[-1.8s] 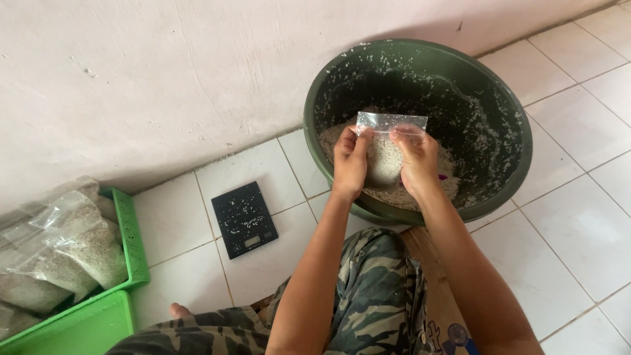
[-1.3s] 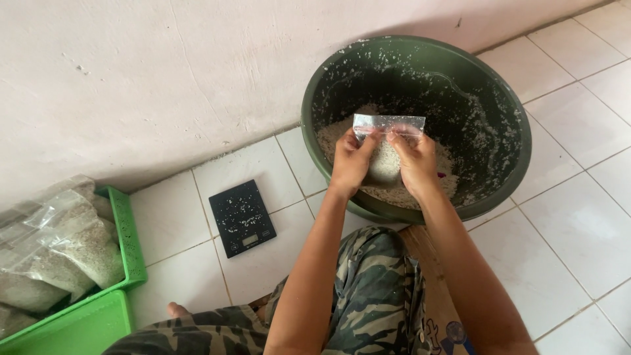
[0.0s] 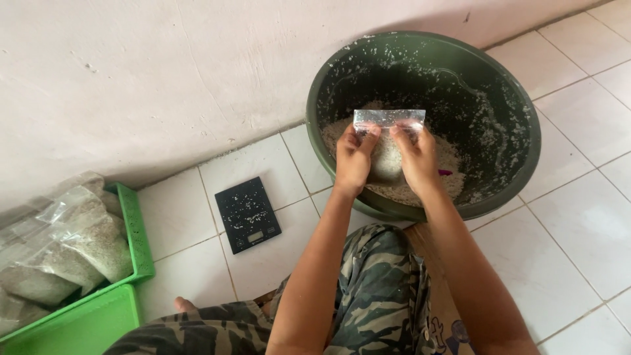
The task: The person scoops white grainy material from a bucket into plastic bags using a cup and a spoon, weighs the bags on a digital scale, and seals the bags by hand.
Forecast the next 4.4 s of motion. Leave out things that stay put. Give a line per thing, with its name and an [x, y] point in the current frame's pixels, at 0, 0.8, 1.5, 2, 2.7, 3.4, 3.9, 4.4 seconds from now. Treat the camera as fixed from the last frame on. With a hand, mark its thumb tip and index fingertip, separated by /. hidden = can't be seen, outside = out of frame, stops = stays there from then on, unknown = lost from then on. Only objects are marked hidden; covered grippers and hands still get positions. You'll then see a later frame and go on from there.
clear zip bag filled with white grains: [387, 147] [394, 147] [433, 132] [423, 120] [217, 213] outside outside [22, 286]
left hand: [377, 127]/[377, 125] [378, 125]/[381, 126] [429, 183]/[408, 147] [427, 174]/[405, 147] [207, 277]/[198, 246] [49, 311]/outside [47, 275]/[0, 295] [76, 278]/[11, 302]
right hand: [391, 129]/[395, 127] [401, 126]/[402, 123] [446, 120]/[445, 124] [424, 114]/[427, 111] [232, 246]/[237, 169] [79, 343]/[53, 306] [214, 283]/[216, 271] [215, 291]/[217, 284]

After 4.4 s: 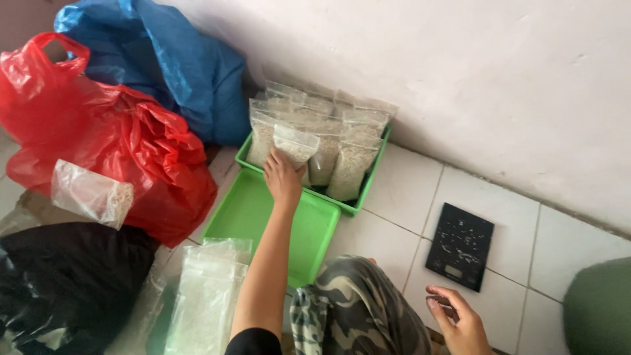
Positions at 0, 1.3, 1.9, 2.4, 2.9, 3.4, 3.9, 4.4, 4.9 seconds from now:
clear plastic zip bag: hidden hidden hidden hidden [220, 299] [199, 301] outside outside outside
left hand: [306, 167]/[272, 149] outside outside outside [244, 289]/[193, 277] [216, 294]/[150, 289] outside/[377, 340] outside outside
right hand: [432, 300]/[427, 292] outside outside outside [472, 333]/[459, 320] [478, 352]/[465, 340] outside outside outside

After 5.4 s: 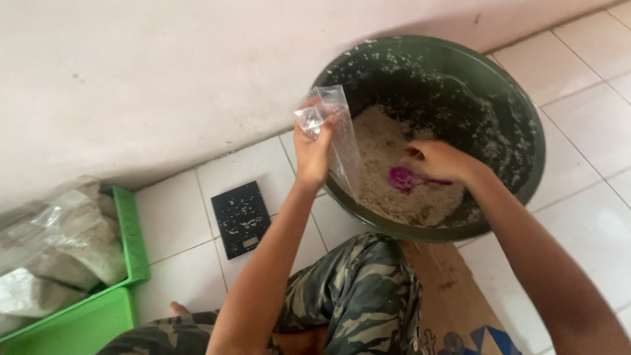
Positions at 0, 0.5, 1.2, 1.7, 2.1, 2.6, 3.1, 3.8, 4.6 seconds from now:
clear plastic zip bag: [335, 136] [330, 106] [319, 108] [345, 113] [366, 124] [383, 131] [380, 134] [371, 136] [367, 129]
purple plastic scoop: [410, 179] [398, 177] [389, 159] [391, 161] [399, 157] [434, 112] [386, 131] [440, 138] hidden
left hand: [335, 116]/[312, 96] [359, 119]/[306, 89] [356, 116]/[305, 93] [370, 130]/[330, 102] [383, 148]/[354, 114] [392, 151]/[372, 114] [398, 163]/[373, 117] [387, 155]/[353, 116] [384, 149]/[351, 112]
right hand: [400, 166]/[407, 151] [417, 183]/[417, 178] [398, 158]/[397, 161] [391, 159]/[394, 164] [402, 153]/[406, 160] [459, 104]/[452, 108] [397, 127]/[398, 131] [453, 128]/[457, 134] [392, 131]/[392, 135]

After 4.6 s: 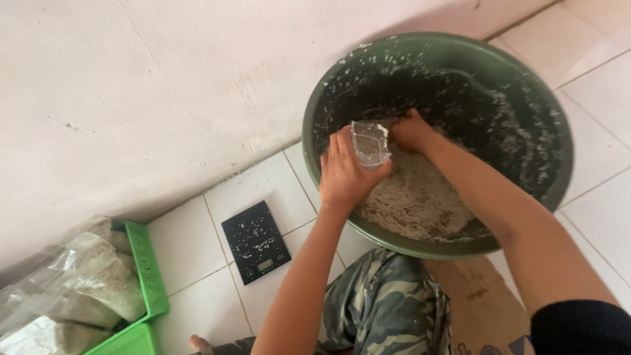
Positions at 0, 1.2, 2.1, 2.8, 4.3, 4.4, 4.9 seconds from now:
clear plastic zip bag: [370, 145] [399, 153] [389, 148] [394, 149] [400, 154] stops
purple plastic scoop: hidden [414, 140] [430, 143] [422, 158] [424, 137] [419, 141] [411, 135]
left hand: [390, 163]/[351, 129] [412, 178]/[382, 135] [409, 173]/[374, 134] [409, 177]/[379, 131] [412, 177]/[383, 122] [412, 179]/[383, 123] [400, 176]/[376, 121]
right hand: [400, 137]/[400, 141] [434, 127]/[443, 138] [459, 142]/[472, 158] [449, 132]/[439, 146] [444, 121]/[446, 126] [429, 127]/[439, 130] [450, 135]/[452, 146]

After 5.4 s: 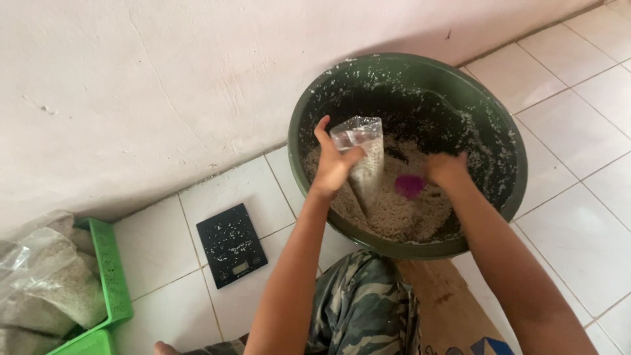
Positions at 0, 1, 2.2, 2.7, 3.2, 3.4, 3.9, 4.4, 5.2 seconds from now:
clear plastic zip bag: [363, 160] [371, 159] [375, 128] [367, 125] [360, 124] [371, 130] [391, 145] [388, 146] [394, 149]
purple plastic scoop: [412, 185] [432, 163] [399, 184] [396, 183] [388, 162] [400, 154] [466, 81] [424, 101] [418, 193]
left hand: [367, 151]/[332, 116] [367, 141]/[365, 139] [379, 165]/[358, 132] [375, 166]/[350, 134] [383, 164]/[358, 124] [387, 171]/[365, 130] [393, 184]/[383, 150] [392, 182]/[380, 146] [396, 188]/[384, 145]
right hand: [434, 168]/[433, 174] [382, 154]/[382, 149] [422, 173]/[412, 157] [414, 172]/[415, 168] [399, 156]/[402, 159] [409, 148]/[412, 152] [499, 76]/[492, 75] [457, 116]/[439, 88] [402, 127]/[384, 110]

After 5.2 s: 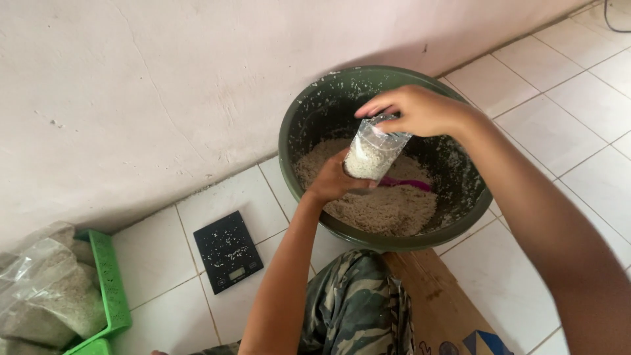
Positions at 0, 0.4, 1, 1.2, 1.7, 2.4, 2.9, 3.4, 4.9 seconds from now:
clear plastic zip bag: [375, 150] [369, 143] [357, 136] [351, 134] [358, 140] [377, 162] [379, 156] [256, 204] [204, 238]
left hand: [379, 186]/[367, 149] [372, 174]/[358, 145] [360, 158]/[343, 137] [368, 153]/[350, 134] [364, 159]/[346, 139] [364, 143]/[368, 140] [364, 152]/[367, 148] [221, 209]/[217, 210] [194, 249]/[181, 234]
right hand: [377, 129]/[362, 115] [398, 120]/[393, 121] [372, 154]/[379, 130] [338, 187]/[360, 143] [391, 169]/[385, 163] [399, 135]/[401, 135] [400, 134]/[402, 130] [291, 175]/[296, 173] [218, 238]/[219, 216]

